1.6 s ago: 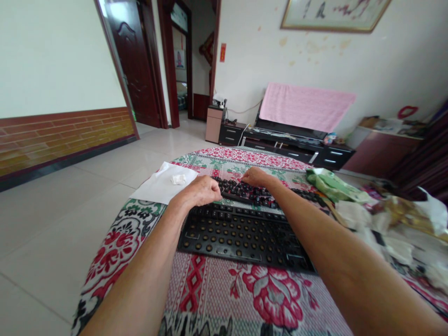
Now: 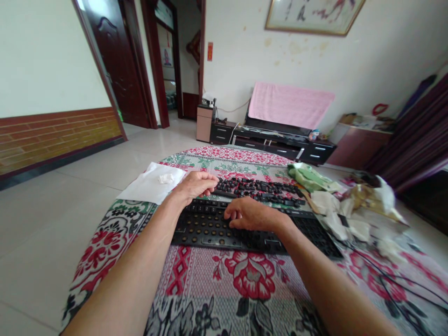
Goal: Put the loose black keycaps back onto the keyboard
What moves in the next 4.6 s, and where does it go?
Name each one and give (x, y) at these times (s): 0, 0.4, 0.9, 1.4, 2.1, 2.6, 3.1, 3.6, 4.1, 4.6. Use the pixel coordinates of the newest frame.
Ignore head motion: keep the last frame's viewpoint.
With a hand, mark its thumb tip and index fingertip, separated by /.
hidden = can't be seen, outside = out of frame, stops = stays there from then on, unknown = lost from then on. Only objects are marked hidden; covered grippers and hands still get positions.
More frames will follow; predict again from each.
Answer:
black keycap: (229, 218) (229, 191) (227, 188) (227, 186) (222, 199) (221, 208) (220, 212) hidden hidden hidden
left hand: (216, 184)/(218, 183) (225, 192)/(229, 190) (224, 187)/(226, 188) (224, 187)/(225, 186) (220, 197)/(223, 198) (216, 195)/(217, 197) (218, 210)/(217, 210) (220, 206)/(218, 207) (215, 195)/(214, 196) (215, 189)/(215, 190)
right hand: (233, 224)/(226, 220) (235, 190)/(229, 195) (230, 187)/(226, 188) (229, 186)/(225, 189) (227, 201)/(223, 201) (226, 211)/(223, 209) (225, 212)/(224, 213) (236, 183)/(232, 185) (236, 176)/(234, 175) (231, 170)/(230, 171)

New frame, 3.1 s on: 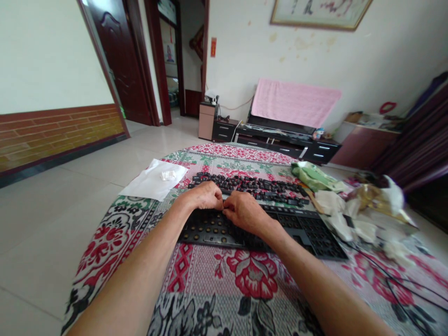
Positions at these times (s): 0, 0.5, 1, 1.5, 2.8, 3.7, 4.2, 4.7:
black keycap: hidden hidden hidden (232, 168) (232, 188) (232, 207) (229, 208) (229, 209)
left hand: (221, 208)/(219, 208) (222, 204)/(221, 205) (218, 193)/(217, 194) (218, 186)/(217, 188) (231, 188)/(230, 185) (224, 191)/(225, 192) (226, 205)/(227, 207) (227, 206)/(227, 208)
right hand: (227, 210)/(226, 211) (239, 181)/(235, 183) (238, 174)/(237, 174) (234, 168)/(232, 169) (237, 189)/(231, 188) (234, 209)/(231, 205) (233, 211)/(230, 209) (233, 212)/(230, 210)

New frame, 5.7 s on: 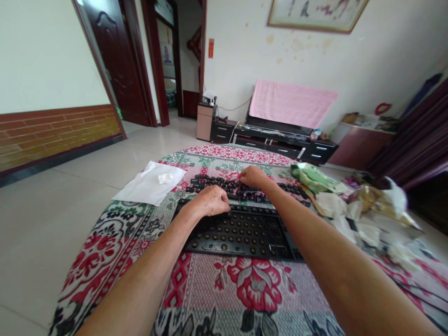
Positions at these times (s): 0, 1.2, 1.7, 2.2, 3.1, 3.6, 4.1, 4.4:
black keycap: hidden (239, 195) (240, 199) (237, 202) (236, 214) (236, 214) hidden hidden
left hand: (228, 208)/(227, 209) (239, 196)/(238, 198) (240, 203)/(237, 207) (236, 203)/(232, 210) (235, 211)/(233, 211) stops
right hand: (242, 179)/(239, 179) (245, 199)/(236, 195) (246, 206)/(236, 201) (241, 206)/(239, 204) (241, 218)/(238, 217) (242, 216)/(237, 217) (248, 198)/(242, 200) (251, 177)/(248, 176)

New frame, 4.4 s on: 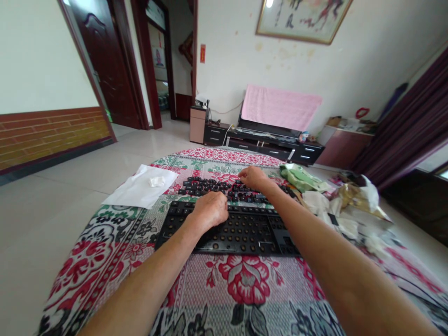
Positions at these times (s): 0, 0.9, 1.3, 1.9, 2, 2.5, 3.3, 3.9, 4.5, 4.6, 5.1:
black keycap: hidden (240, 181) (238, 201) (242, 202) (241, 202) (241, 209) (235, 214) stops
left hand: (224, 212)/(225, 212) (224, 211)/(225, 212) (236, 207)/(235, 207) (243, 202)/(236, 208) (241, 203)/(235, 209) (234, 201)/(227, 209) (233, 211)/(232, 212) stops
right hand: (242, 178)/(239, 177) (242, 181)/(238, 179) (241, 201)/(237, 198) (247, 206)/(242, 200) (247, 208)/(242, 203) (245, 211)/(243, 207) (241, 218)/(237, 216) stops

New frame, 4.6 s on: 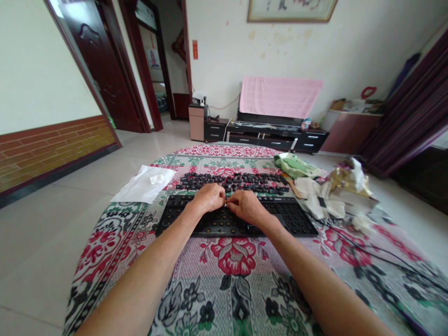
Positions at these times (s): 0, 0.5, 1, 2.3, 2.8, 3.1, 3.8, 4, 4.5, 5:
black keycap: hidden hidden hidden hidden (234, 170) (234, 181) (233, 189) (232, 189) (230, 189) (230, 193)
left hand: (223, 199)/(224, 201) (223, 198)/(225, 200) (215, 192)/(216, 194) (216, 194)/(217, 196) (216, 194)/(217, 196) (216, 194)/(217, 197) (226, 189)/(229, 189) (229, 189)/(230, 189) (228, 189)/(228, 189) (231, 194)/(229, 192)
right hand: (231, 204)/(226, 205) (232, 203)/(226, 204) (229, 204)/(226, 205) (236, 173)/(235, 174) (237, 169)/(233, 169) (236, 182)/(232, 179) (237, 189)/(233, 186) (235, 189)/(232, 186) (234, 186)/(232, 188) (236, 199)/(233, 199)

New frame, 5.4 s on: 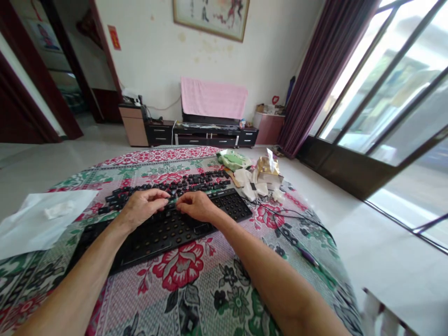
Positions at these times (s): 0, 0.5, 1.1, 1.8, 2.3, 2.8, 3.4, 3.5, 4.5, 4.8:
black keycap: (170, 198) (168, 198) (155, 199) (154, 195) (157, 197) (157, 204) (159, 207) (159, 207) (171, 201) (173, 200)
thin small cleaning stick: hidden hidden (237, 172) (161, 193) (159, 199) (156, 195) (159, 198) (160, 199) (174, 194) (175, 196)
left hand: (169, 201)/(169, 198) (167, 200)/(169, 198) (157, 195)/(157, 193) (153, 194)/(155, 193) (153, 200)/(159, 195) (156, 209)/(160, 212) (158, 214)/(161, 214) (158, 214)/(162, 214) (172, 204)/(175, 204) (173, 204)/(173, 210)
right hand: (178, 206)/(175, 206) (250, 181)/(250, 181) (235, 173)/(238, 172) (165, 193)/(165, 194) (166, 201)/(162, 203) (161, 203)/(158, 205) (159, 202)/(160, 207) (160, 201)/(162, 207) (178, 184)/(174, 193) (177, 188)/(177, 191)

